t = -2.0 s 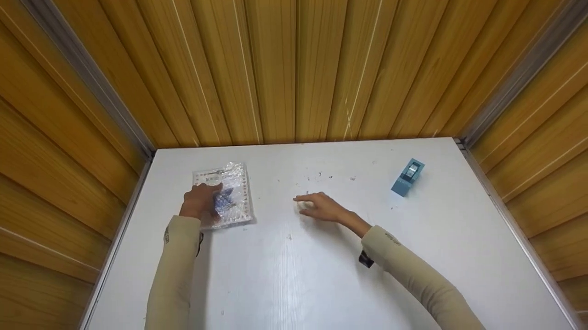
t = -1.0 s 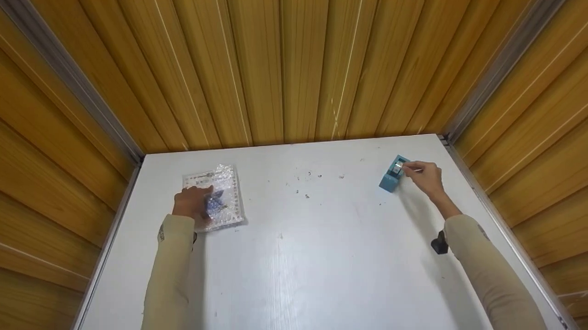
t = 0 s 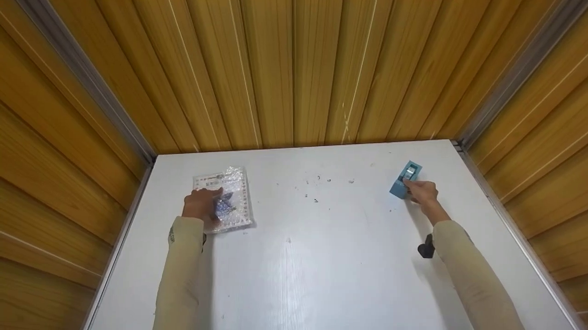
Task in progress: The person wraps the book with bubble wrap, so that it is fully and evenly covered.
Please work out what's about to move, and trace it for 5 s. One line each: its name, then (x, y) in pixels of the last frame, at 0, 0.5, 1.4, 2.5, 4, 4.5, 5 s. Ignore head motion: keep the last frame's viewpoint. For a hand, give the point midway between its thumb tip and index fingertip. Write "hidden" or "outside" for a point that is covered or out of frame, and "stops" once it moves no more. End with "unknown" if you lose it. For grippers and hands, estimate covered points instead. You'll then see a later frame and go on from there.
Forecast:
right hand: (413, 185) (414, 185) (414, 180) (407, 185) (408, 187) (403, 189) (402, 193)

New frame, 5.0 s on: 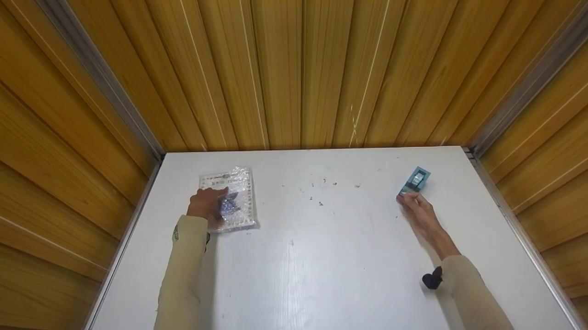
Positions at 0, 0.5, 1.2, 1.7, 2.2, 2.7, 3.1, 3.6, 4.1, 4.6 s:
strip of clear tape: hidden (402, 197) (403, 197) (403, 200) (400, 203) (397, 204) (398, 204) (398, 208) (399, 208) hidden
right hand: (409, 200) (406, 205) (404, 202) (407, 207) (404, 212) (400, 213) (398, 213) (401, 216) (409, 212) unknown

